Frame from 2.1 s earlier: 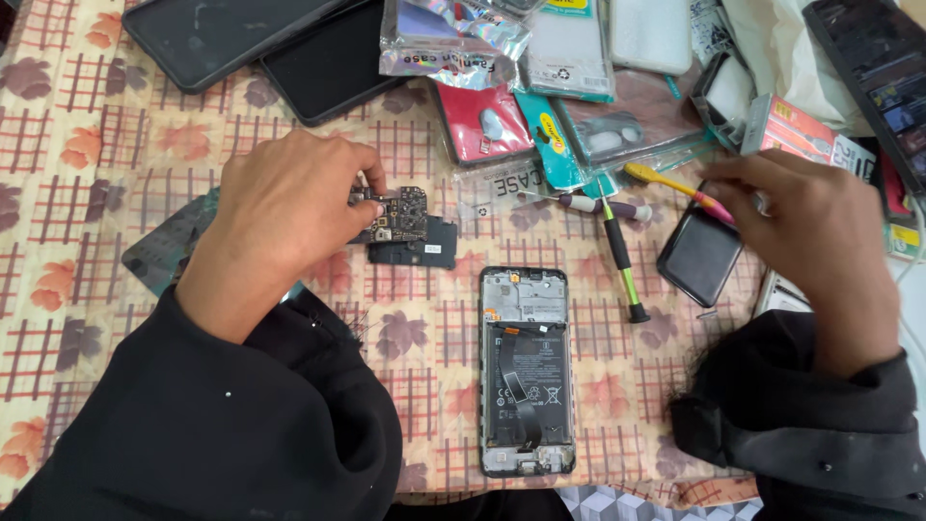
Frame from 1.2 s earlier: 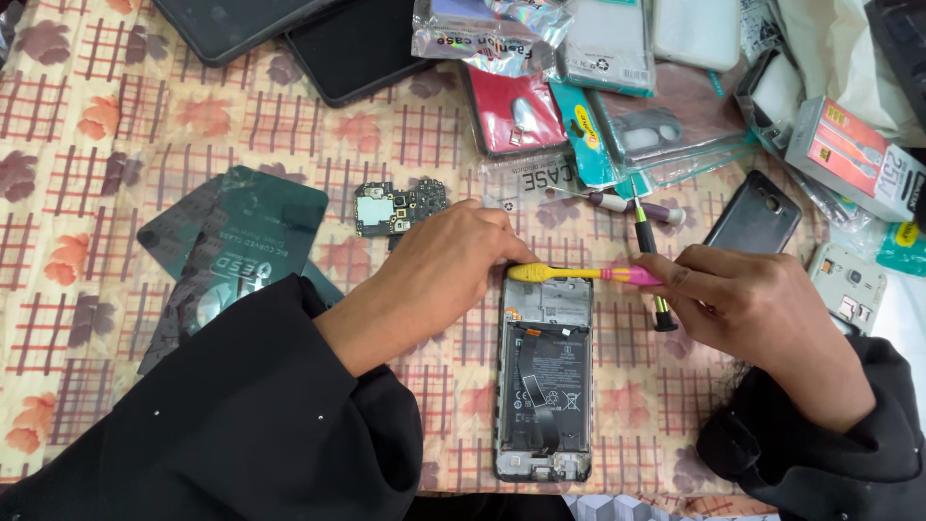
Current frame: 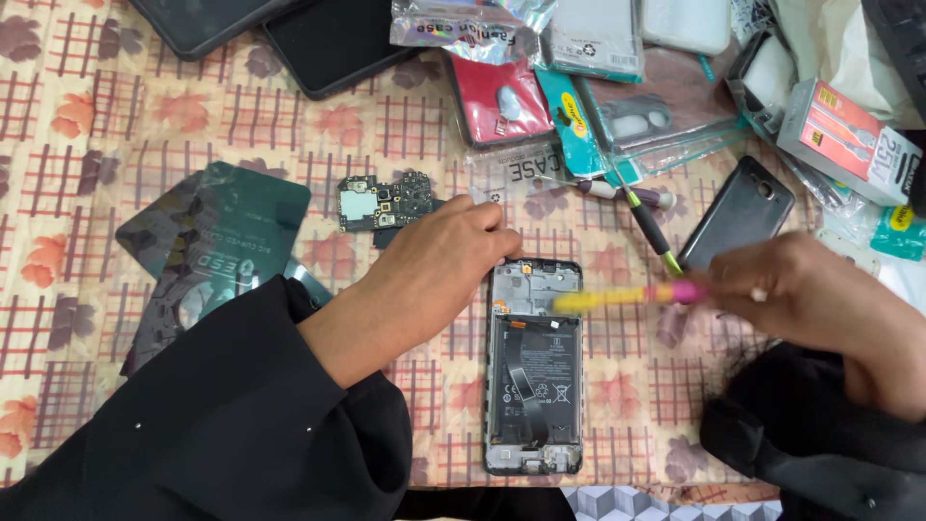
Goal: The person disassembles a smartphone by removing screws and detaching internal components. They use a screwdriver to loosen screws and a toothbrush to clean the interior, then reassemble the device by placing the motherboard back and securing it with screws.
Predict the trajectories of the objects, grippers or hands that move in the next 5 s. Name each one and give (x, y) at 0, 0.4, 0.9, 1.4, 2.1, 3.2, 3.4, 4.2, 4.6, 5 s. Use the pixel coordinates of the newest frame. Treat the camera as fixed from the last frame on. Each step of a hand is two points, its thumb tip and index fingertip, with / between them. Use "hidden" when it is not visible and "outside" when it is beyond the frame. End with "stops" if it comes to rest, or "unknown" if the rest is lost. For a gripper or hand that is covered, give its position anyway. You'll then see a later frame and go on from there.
yellow and pink toothbrush: (663, 292) (654, 297) (640, 276) (649, 264) (602, 304) (636, 293) (674, 252) (769, 213) stops
left hand: (479, 261)/(505, 253) (474, 264)/(504, 253) (476, 264)/(502, 248) (479, 267)/(506, 244) (469, 267)/(500, 252) (465, 271)/(491, 260) (465, 274)/(494, 260) (477, 275)/(505, 260) (481, 274)/(508, 259) (486, 273)/(510, 258)
right hand: (698, 306)/(679, 284) (694, 304)/(680, 278) (691, 299)/(671, 275) (678, 292)/(666, 268) (639, 324)/(633, 313) (667, 314)/(656, 290) (704, 270)/(694, 247) (853, 155)/(913, 140) (848, 157)/(899, 144) (839, 153)/(880, 159)

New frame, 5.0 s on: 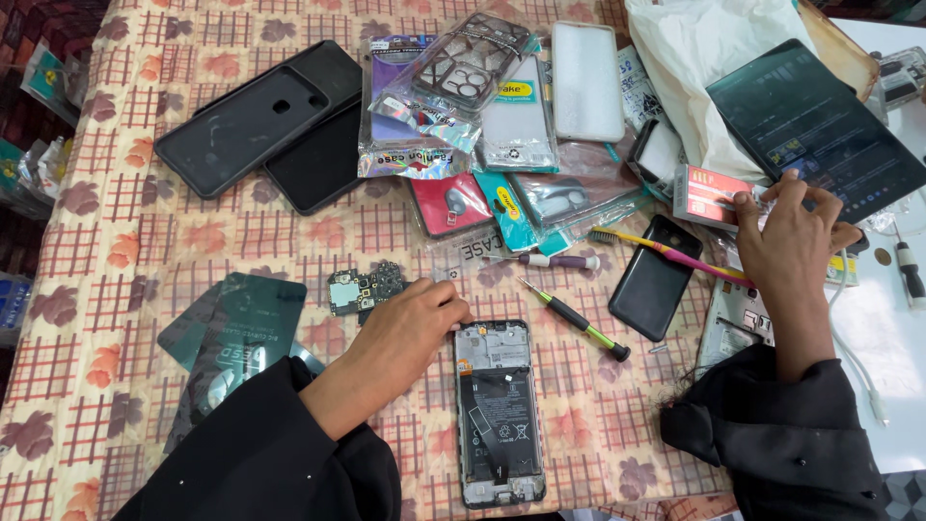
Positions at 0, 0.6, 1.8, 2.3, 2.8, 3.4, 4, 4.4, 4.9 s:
phone motherboard: (366, 287) (366, 287) (377, 287) (472, 297) (505, 340) (513, 345) (512, 340) stops
green and black screwdriver: (576, 318) (576, 318) (569, 304) stops
left hand: (446, 334)/(464, 319) (443, 335)/(465, 318) (370, 318)/(354, 256) (471, 335)/(460, 272) (493, 340)/(504, 319) (498, 353)/(510, 342) (475, 355)/(490, 348) (502, 388)/(502, 371) (505, 374)/(499, 362)
right hand: (737, 197)/(775, 197) (755, 195)/(793, 180) (577, 336)/(571, 301) (576, 333)/(560, 304) (570, 331)/(558, 295) (569, 330)/(553, 296) (563, 323)/(548, 295) stops

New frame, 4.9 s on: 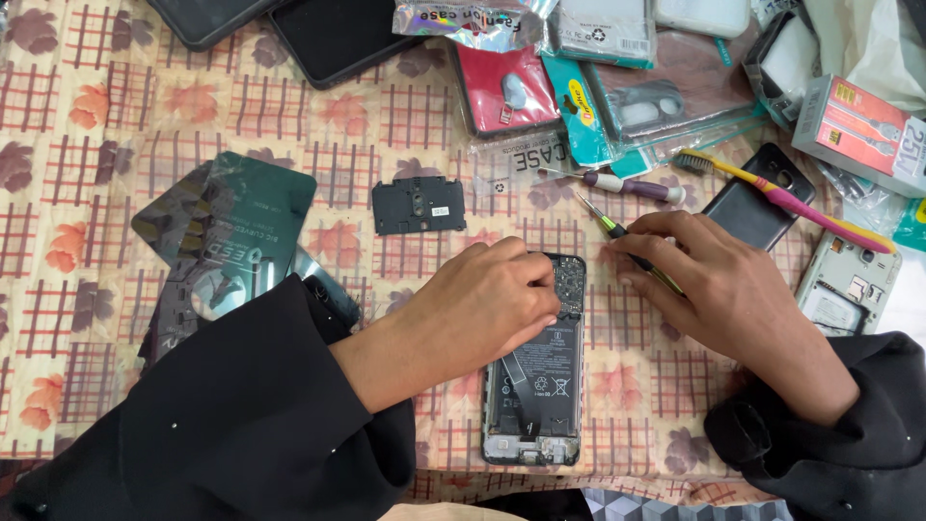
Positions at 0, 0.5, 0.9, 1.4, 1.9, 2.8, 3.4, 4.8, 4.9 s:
phone motherboard: (561, 284) (559, 288) (542, 288) (543, 285) (546, 285) (550, 290) (548, 287) (550, 296) (550, 296)
green and black screwdriver: (638, 256) (640, 259) (640, 261) (640, 258) (639, 261) (645, 264) (641, 261) (653, 275) (651, 273)
black motherboard cover plate: (418, 205) (418, 205) (418, 205) (418, 205) (418, 205) (418, 205) (418, 205) (439, 240) (495, 256)
left hand: (549, 327)/(543, 312) (517, 322)/(540, 306) (508, 315)/(514, 280) (502, 327)/(501, 304) (504, 299)/(498, 285) (510, 301)/(509, 292) (512, 314)/(500, 294) (423, 277)/(424, 208) (470, 297)/(470, 224)
right hand: (627, 278)/(620, 247) (632, 283)/(621, 247) (630, 285)/(621, 250) (634, 284)/(621, 248) (635, 286)/(621, 248) (631, 285)/(620, 254) (630, 283)/(617, 254) (647, 299)/(631, 265) (645, 296)/(629, 261)

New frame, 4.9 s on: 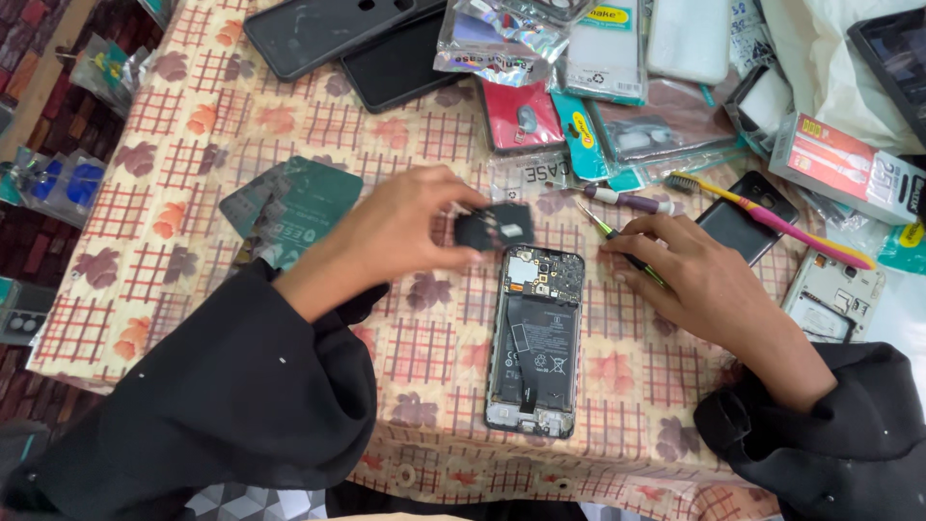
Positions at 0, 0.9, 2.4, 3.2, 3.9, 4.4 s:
green and black screwdriver: (631, 256) (672, 235) (637, 245) (613, 231) (607, 244) (614, 244)
black motherboard cover plate: (493, 227) (535, 261) (543, 255) stops
left hand: (473, 265)/(477, 207) (519, 291)/(536, 256) (542, 288)/(542, 257) (542, 285)/(545, 255) (540, 287)/(541, 256) (521, 283)/(543, 247)
right hand: (626, 277)/(612, 246) (659, 251)/(665, 214) (625, 263)/(679, 225) (588, 269)/(654, 205) (577, 276)/(648, 225) (582, 276)/(650, 216)

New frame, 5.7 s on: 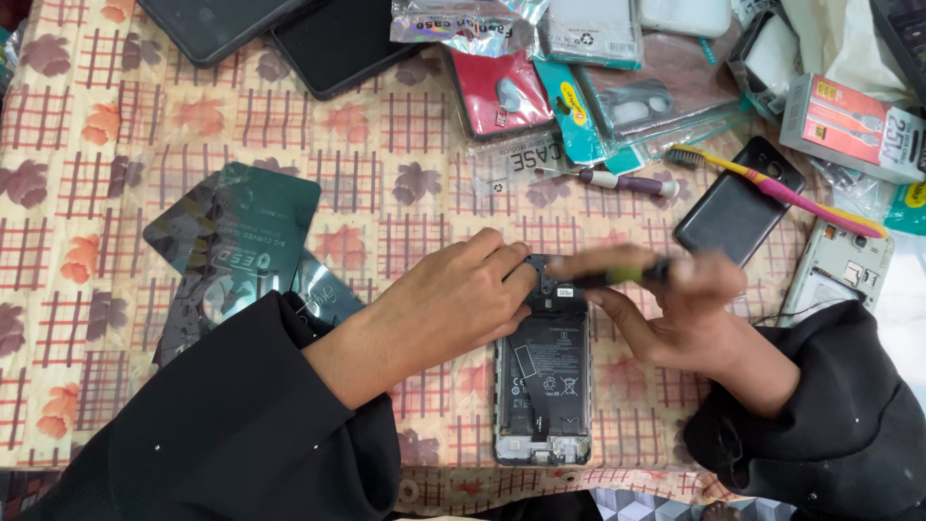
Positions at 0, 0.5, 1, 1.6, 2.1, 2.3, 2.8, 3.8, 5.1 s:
green and black screwdriver: (608, 276) (623, 267) (610, 272) (636, 269) (619, 274) (618, 268) (618, 264) (602, 259) (615, 266)
left hand: (520, 319)/(522, 275) (526, 324)/(519, 245) (528, 331)/(521, 252) (535, 318)/(526, 260) (536, 326)/(522, 259) (534, 326)/(519, 257) (528, 317)/(515, 260) (531, 316)/(520, 258) (526, 314)/(526, 252)
right hand: (601, 300)/(642, 270) (601, 285)/(664, 251) (573, 287)/(656, 257) (596, 290)/(691, 248) (582, 290)/(677, 264) (585, 300)/(677, 254) (600, 288)/(653, 245) (575, 278)/(647, 223) (596, 290)/(667, 238)

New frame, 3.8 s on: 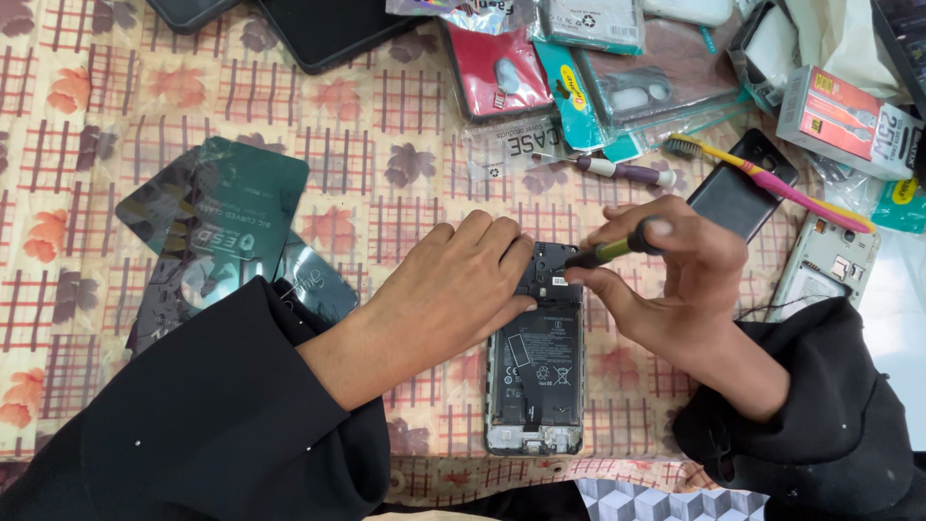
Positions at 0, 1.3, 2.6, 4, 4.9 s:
green and black screwdriver: (600, 253) (616, 261) (626, 263) (699, 243) (669, 325)
black motherboard cover plate: (544, 272) (544, 272) (536, 275) (425, 184) (412, 184)
left hand: (523, 310)/(514, 249) (518, 307)/(520, 244) (525, 309)/(527, 247) (425, 189)/(402, 155) (513, 326)/(529, 272)
right hand: (570, 271)/(651, 218) (592, 284)/(674, 234) (606, 276)/(689, 242) (645, 258)/(811, 236) (618, 329)/(618, 327)

